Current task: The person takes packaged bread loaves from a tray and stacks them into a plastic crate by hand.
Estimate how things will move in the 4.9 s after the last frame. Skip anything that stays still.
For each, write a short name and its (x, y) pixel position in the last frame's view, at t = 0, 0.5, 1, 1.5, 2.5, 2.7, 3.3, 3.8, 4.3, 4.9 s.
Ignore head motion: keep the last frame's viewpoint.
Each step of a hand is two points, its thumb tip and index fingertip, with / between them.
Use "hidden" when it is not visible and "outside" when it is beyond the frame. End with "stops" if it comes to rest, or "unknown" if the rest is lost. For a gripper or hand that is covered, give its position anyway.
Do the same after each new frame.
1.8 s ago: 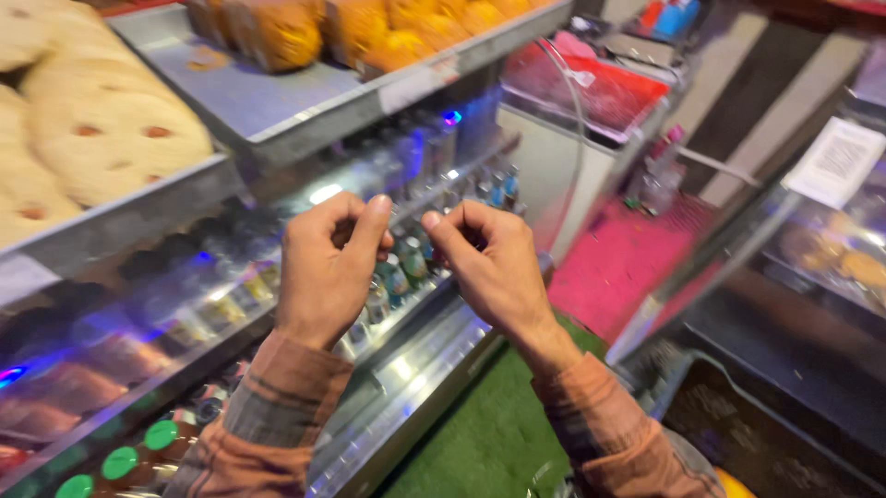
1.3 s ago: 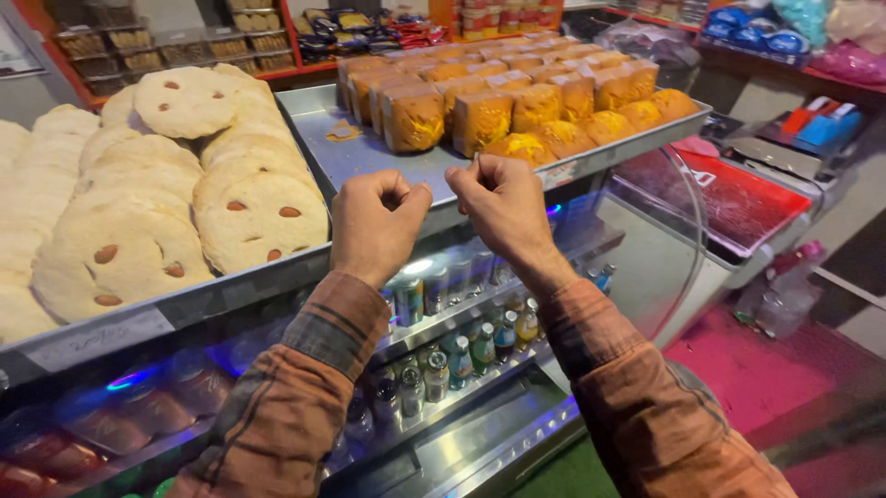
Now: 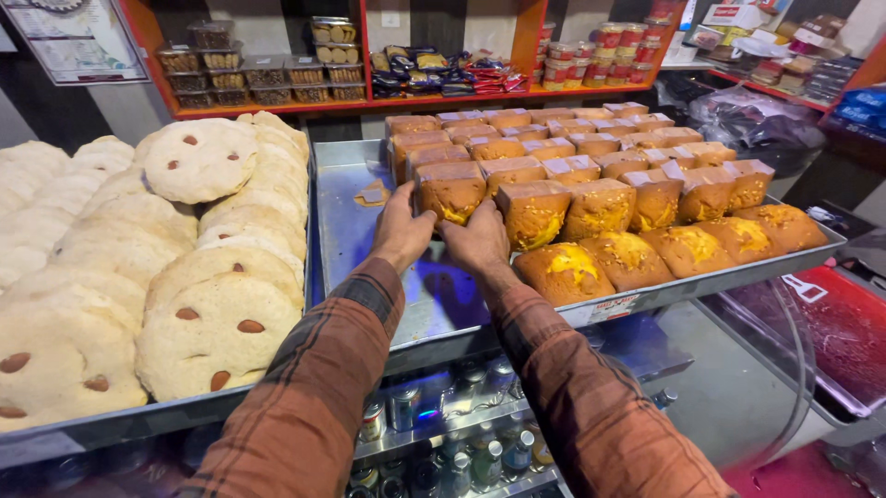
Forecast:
square golden bread loaf: (450, 192) (439, 203) (435, 206) (422, 210) (428, 210) (437, 210) (454, 215) (472, 263) (458, 473) outside
left hand: (433, 211)/(415, 180) (425, 226)/(401, 180) (422, 228)/(411, 186) (422, 208)/(399, 199) (431, 176)/(409, 199) (453, 187)/(416, 200) (467, 211)/(424, 196) (470, 270)/(428, 228) outside/(438, 385) outside
right hand: (444, 223)/(477, 208) (432, 239)/(471, 216) (439, 235)/(467, 212) (429, 211)/(460, 197) (432, 190)/(437, 214) (436, 186)/(444, 213) (465, 196)/(468, 210) (499, 252)/(514, 265) (528, 448)/(524, 395) outside

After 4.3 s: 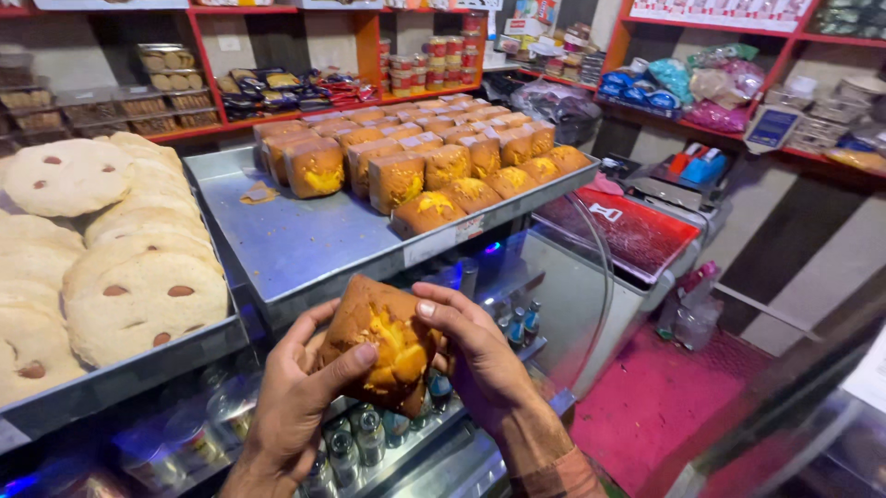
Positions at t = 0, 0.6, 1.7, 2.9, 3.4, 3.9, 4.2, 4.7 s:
square golden bread loaf: (381, 343) outside outside outside outside outside outside outside
left hand: (370, 352)/(353, 303) outside/(453, 474) outside outside outside outside outside outside
right hand: (421, 307)/(415, 290) outside/(482, 489) outside outside outside outside outside outside

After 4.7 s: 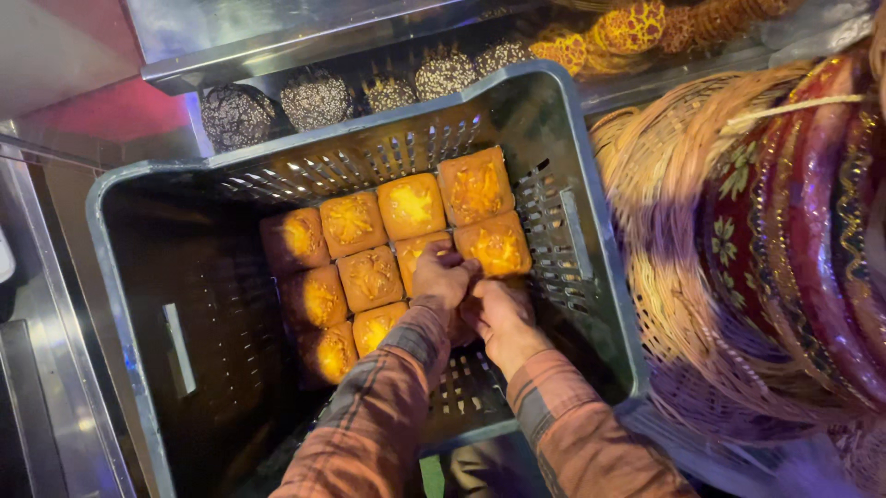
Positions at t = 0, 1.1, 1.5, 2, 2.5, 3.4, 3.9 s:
left hand: (478, 265)/(455, 248) (391, 344)/(383, 314) (310, 442)/(305, 405) outside outside unknown
right hand: (465, 283)/(477, 281) (432, 356)/(422, 337) (367, 427)/(351, 406) outside outside unknown

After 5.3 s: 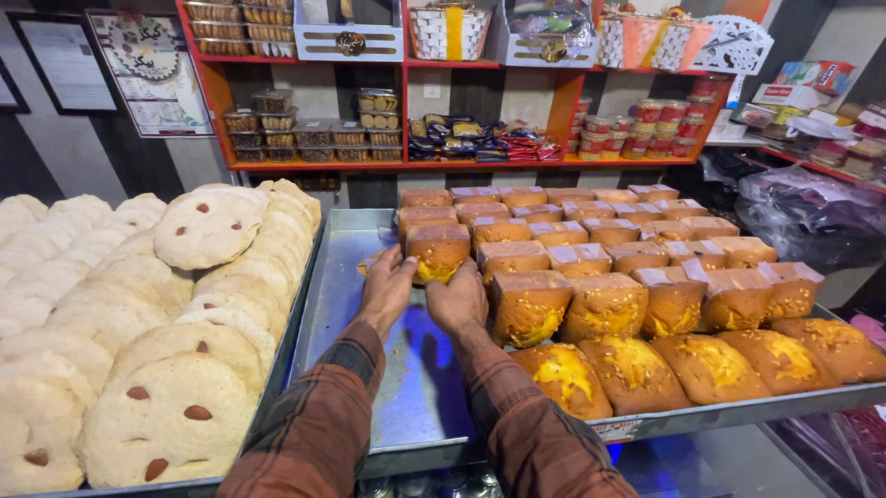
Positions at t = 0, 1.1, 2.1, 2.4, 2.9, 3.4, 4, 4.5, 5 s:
square golden bread loaf: (439, 252) (427, 259) (422, 280) (419, 289) (420, 292) (423, 291) (422, 296) (416, 286) (425, 286)
square brown bread loaf with paper base: (428, 219) (425, 223) (422, 244) (421, 251) (427, 249) stops
left hand: (415, 257)/(401, 247) (407, 262)/(393, 257) (422, 260)/(406, 263) (429, 260)/(410, 273) (426, 252)/(404, 272) (440, 279)/(413, 271) (431, 261)/(404, 265) (423, 259)/(391, 258) (434, 271)/(408, 263)
right hand: (432, 281)/(461, 264) (440, 272)/(458, 261) (450, 275)/(454, 272) (446, 273)/(457, 270) (434, 268)/(439, 273) (444, 262)/(437, 272) (442, 253)/(448, 273) (444, 267)/(437, 285) (443, 267)/(449, 283)

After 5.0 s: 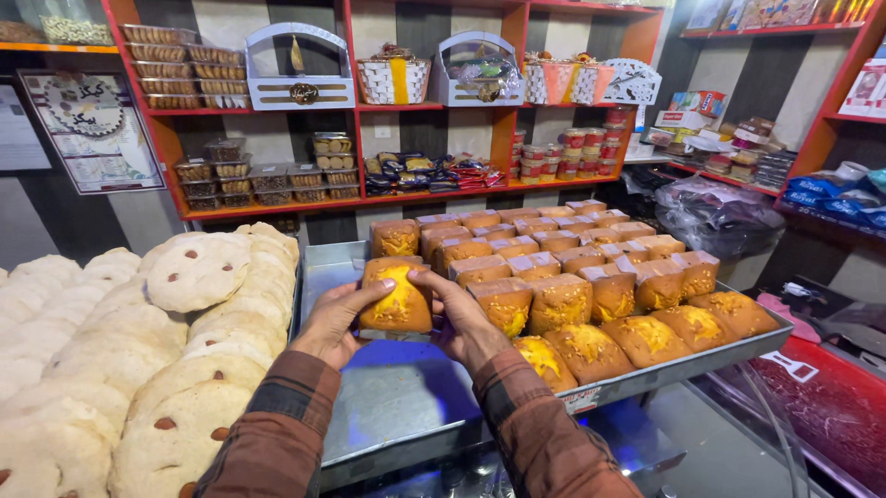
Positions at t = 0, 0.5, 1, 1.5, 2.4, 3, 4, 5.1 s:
square golden bread loaf: (396, 296) (391, 314) (387, 397) outside hidden hidden hidden hidden
left hand: (404, 279)/(378, 279) (406, 305)/(381, 285) (404, 393)/(391, 335) outside unknown
right hand: (409, 278)/(415, 294) (406, 300)/(421, 304) (411, 382)/(434, 364) outside unknown

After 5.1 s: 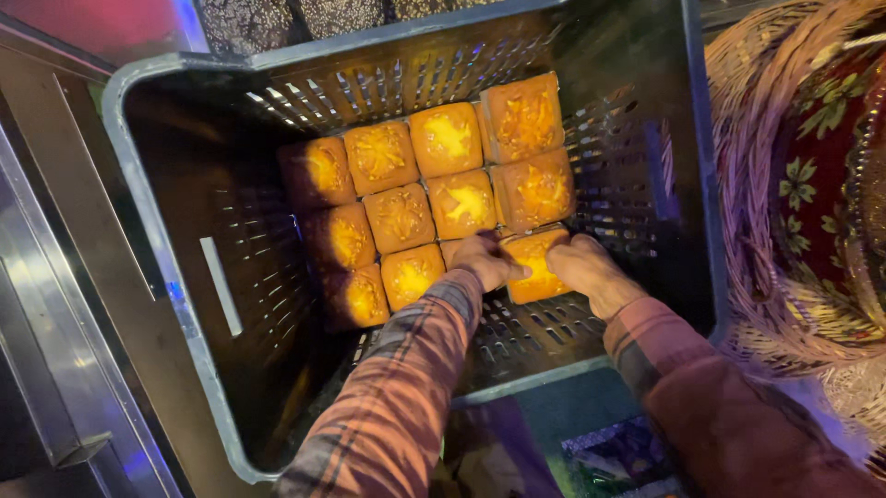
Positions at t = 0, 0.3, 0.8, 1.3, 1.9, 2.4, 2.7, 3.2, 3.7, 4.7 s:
left hand: (526, 269)/(505, 246) (543, 266)/(511, 246) (544, 261)/(521, 244) (543, 261)/(518, 244) (519, 253)/(514, 240) (512, 246)/(506, 231) (501, 264)/(487, 238) (404, 469)/(413, 462) outside unknown
right hand: (548, 261)/(559, 257) (552, 256)/(559, 251) (565, 246)/(559, 248) (562, 253)/(558, 254) (550, 250)/(548, 249) (550, 254)/(533, 235) (539, 296)/(510, 265) (491, 455)/(453, 417) outside unknown

